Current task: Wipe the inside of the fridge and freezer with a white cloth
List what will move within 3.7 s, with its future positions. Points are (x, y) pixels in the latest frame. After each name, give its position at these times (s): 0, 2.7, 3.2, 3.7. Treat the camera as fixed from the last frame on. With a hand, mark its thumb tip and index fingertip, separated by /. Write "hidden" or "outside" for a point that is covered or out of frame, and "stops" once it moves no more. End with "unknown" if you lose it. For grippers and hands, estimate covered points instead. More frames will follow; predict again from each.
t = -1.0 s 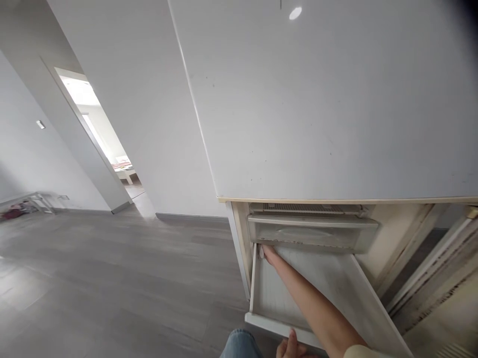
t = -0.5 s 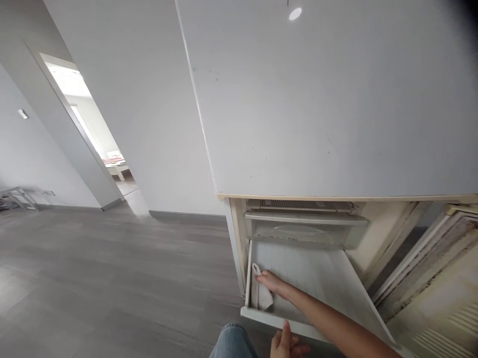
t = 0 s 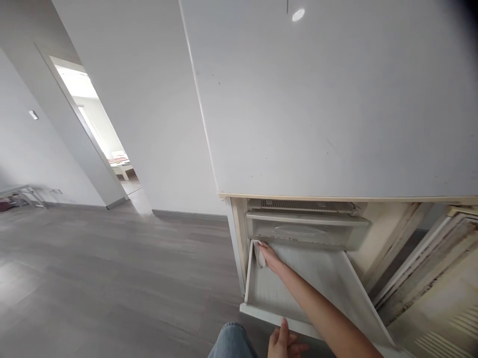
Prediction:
white cloth: (260, 256) hidden (324, 274) (321, 252)

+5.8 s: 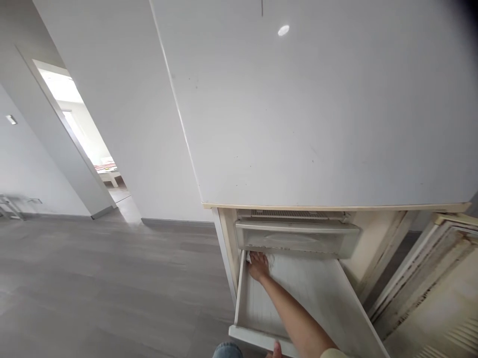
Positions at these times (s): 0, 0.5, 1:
white cloth: (267, 262) (286, 261) (313, 267)
right hand: (252, 261)/(252, 252) (271, 262)/(275, 254) (301, 269)/(309, 263)

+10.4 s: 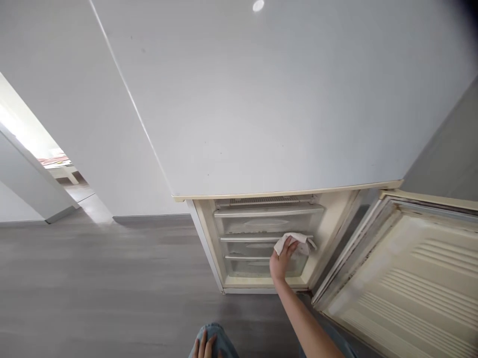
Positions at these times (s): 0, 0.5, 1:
white cloth: (293, 243) (241, 252) (270, 252)
right hand: (278, 246)/(290, 237) (236, 266)/(228, 249) (275, 264)/(267, 251)

